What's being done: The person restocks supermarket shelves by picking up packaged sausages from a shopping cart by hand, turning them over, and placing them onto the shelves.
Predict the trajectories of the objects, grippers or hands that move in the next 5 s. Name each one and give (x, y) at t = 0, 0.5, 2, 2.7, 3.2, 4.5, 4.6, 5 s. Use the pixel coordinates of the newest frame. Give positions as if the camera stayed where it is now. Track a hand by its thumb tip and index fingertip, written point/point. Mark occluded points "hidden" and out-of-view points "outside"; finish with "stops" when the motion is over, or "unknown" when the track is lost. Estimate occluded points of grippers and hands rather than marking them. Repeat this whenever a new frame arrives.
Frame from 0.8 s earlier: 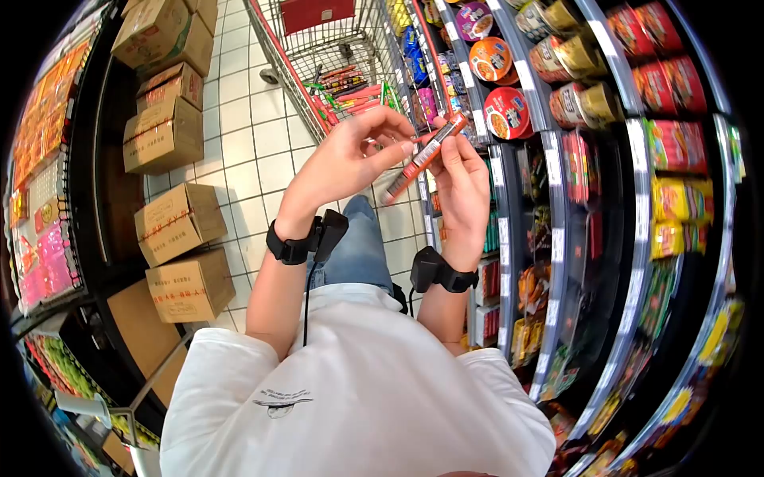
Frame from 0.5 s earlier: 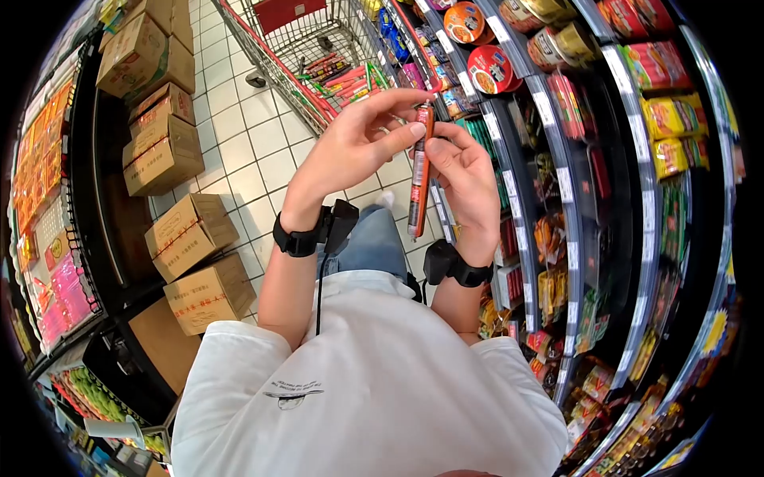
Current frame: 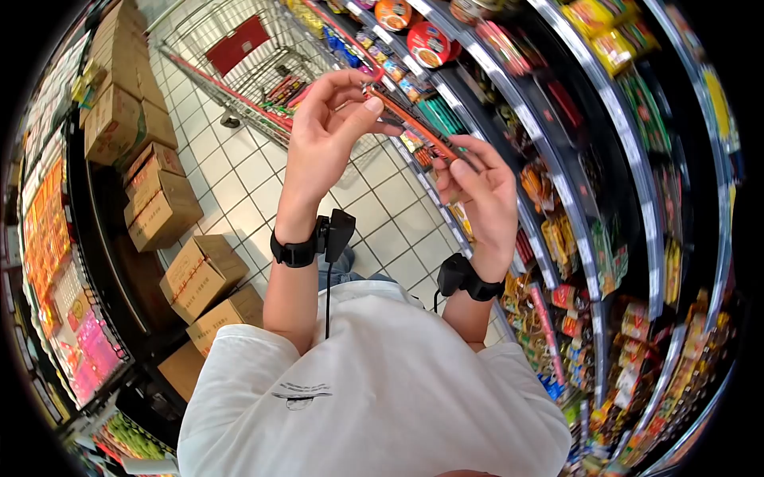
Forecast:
red and black wrapped sausage: (415, 125) (603, 361) (593, 403) (639, 264) (635, 168) (622, 181) stops
left hand: (378, 100)/(373, 79) (558, 310)/(569, 292) (567, 349)/(576, 329) (598, 205)/(598, 191) (590, 132)/(585, 127) (586, 158)/(584, 146) (586, 159)/(584, 147) (578, 148)/(577, 143)
right hand: (454, 161)/(448, 138) (587, 330)/(589, 312) (577, 366)/(581, 348) (608, 286)/(609, 271) (613, 227)/(614, 219) (610, 200)/(603, 199) (610, 200)/(604, 199) (605, 187)/(600, 181)

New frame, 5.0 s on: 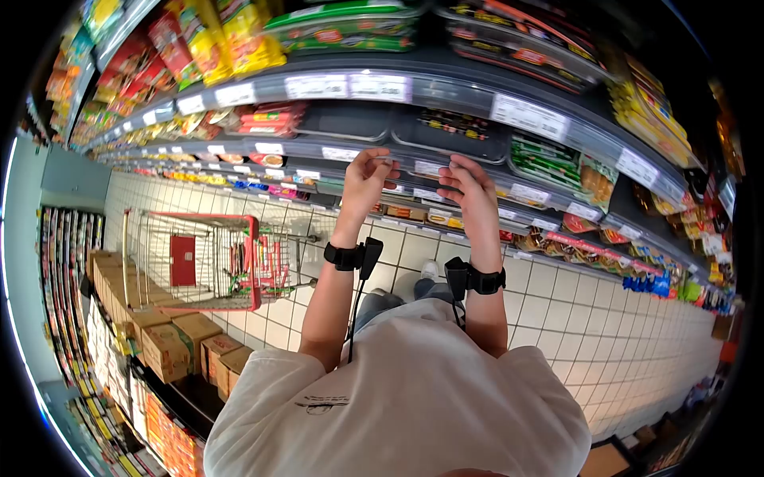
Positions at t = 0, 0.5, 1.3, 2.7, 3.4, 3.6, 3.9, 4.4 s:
left hand: (386, 158)/(386, 148) (244, 252)/(250, 252) (217, 330)/(225, 329) (229, 246)/(235, 245) (238, 237)/(235, 231) (240, 239)/(237, 234) (238, 236)/(233, 230) (215, 239)/(216, 240)
right hand: (456, 162)/(450, 154) (270, 236)/(278, 242) (223, 274)/(229, 274) (252, 236)/(256, 237) (249, 239)/(253, 243) (249, 240)/(251, 243) (248, 239)/(250, 243) (238, 242)/(242, 246)

